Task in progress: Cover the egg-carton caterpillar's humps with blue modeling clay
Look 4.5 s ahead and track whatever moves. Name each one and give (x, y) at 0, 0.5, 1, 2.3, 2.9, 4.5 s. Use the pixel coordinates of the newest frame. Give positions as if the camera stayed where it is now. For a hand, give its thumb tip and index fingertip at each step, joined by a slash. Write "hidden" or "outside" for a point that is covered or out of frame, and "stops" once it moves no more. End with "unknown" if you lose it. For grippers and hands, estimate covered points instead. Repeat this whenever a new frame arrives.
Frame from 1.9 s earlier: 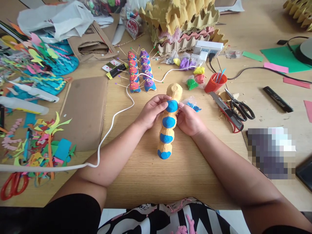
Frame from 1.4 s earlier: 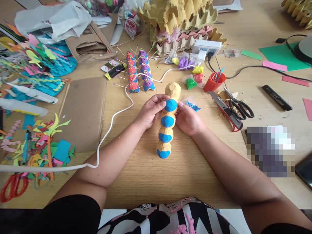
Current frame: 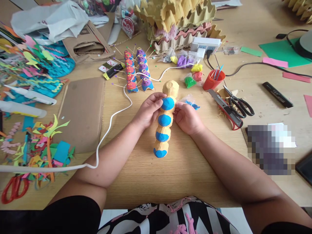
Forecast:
left hand: (164, 99)/(163, 96) (164, 99)/(163, 97) (165, 100)/(164, 97) (170, 107)/(169, 97) (170, 108)/(172, 98) (164, 102)/(173, 98)

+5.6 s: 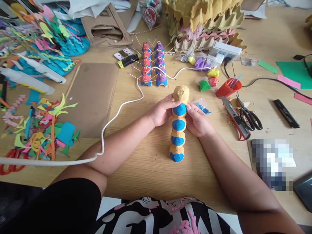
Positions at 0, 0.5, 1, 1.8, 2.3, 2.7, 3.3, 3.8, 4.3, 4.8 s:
left hand: (182, 101)/(182, 97) (180, 99)/(183, 97) (180, 100)/(182, 98) (178, 101)/(182, 98) (179, 101)/(181, 99) (179, 102)/(180, 102) (179, 103)/(180, 106) (177, 100)/(179, 101) (182, 102)/(184, 100) (185, 105)/(186, 97)

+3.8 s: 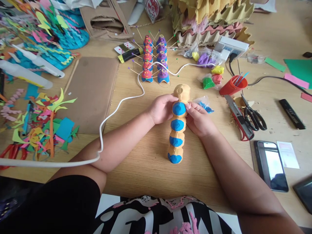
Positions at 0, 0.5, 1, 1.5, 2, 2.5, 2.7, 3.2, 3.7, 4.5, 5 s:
yellow egg-carton caterpillar with blue clay humps: (178, 124) (182, 126) (185, 126) (184, 127) (183, 128) (184, 125) (186, 122) (184, 122) (185, 121) (186, 118) (184, 118)
left hand: (179, 98)/(182, 99) (184, 100)/(187, 98) (188, 102)/(189, 95) (186, 103)/(189, 99) (186, 103)/(189, 99) (186, 97)/(187, 98) (190, 103)/(187, 94) (192, 104)/(186, 95) (190, 102)/(188, 94) (191, 100)/(188, 93) (193, 107)/(188, 88)
right hand: (186, 103)/(186, 111) (187, 100)/(188, 108) (190, 97)/(185, 103) (189, 100)/(186, 107) (188, 102)/(189, 109) (189, 99)/(188, 106) (193, 94)/(186, 102) (189, 99)/(186, 106) (191, 98)/(187, 104) (196, 94)/(189, 101) (195, 96)/(189, 103)

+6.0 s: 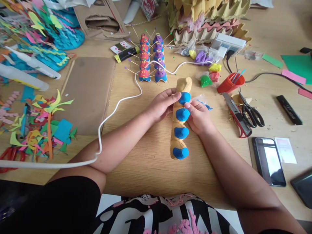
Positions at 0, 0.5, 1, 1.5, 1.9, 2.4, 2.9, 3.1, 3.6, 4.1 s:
left hand: (183, 89)/(183, 92) (184, 90)/(184, 94) (184, 91)/(185, 91) (188, 101)/(187, 87) (187, 102)/(188, 88) (186, 99)/(188, 91) (185, 98)/(187, 94) stops
right hand: (185, 102)/(183, 105) (183, 103)/(182, 109) (185, 102)/(184, 107) (191, 99)/(187, 104) (196, 96)/(186, 102) (198, 94)/(185, 101) (193, 97)/(185, 101) stops

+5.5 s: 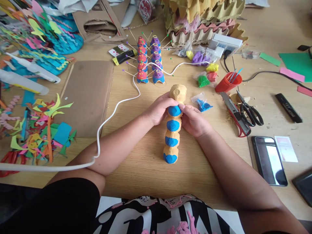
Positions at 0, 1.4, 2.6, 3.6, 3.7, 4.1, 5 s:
yellow egg-carton caterpillar with blue clay humps: (174, 125) (180, 119) (182, 118) (177, 116) (177, 115) (177, 116) (177, 121)
left hand: (180, 101)/(179, 100) (185, 99)/(181, 92) (177, 87)/(178, 94) (183, 99)/(183, 86) (184, 100)/(183, 86) (183, 100)/(183, 87) (181, 100)/(181, 94)
right hand: (180, 101)/(179, 111) (184, 100)/(180, 104) (184, 102)/(183, 105) (179, 105)/(185, 94) (180, 103)/(185, 93) (187, 98)/(188, 94) (187, 100)/(191, 100)

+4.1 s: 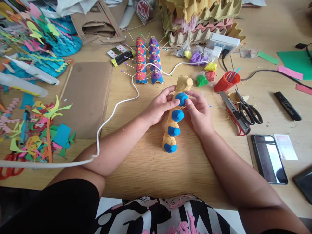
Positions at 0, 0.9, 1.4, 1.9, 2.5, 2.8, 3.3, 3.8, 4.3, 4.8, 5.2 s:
yellow egg-carton caterpillar with blue clay humps: (175, 116) (176, 121) (176, 122) (174, 121) (179, 120) (176, 120) stops
left hand: (182, 100)/(181, 87) (180, 99)/(180, 94) (182, 100)/(182, 95) (180, 97)/(179, 96) (179, 95)/(180, 96) (177, 96)/(179, 93) stops
right hand: (185, 98)/(187, 93) (185, 100)/(190, 100) (184, 99)/(190, 102) stops

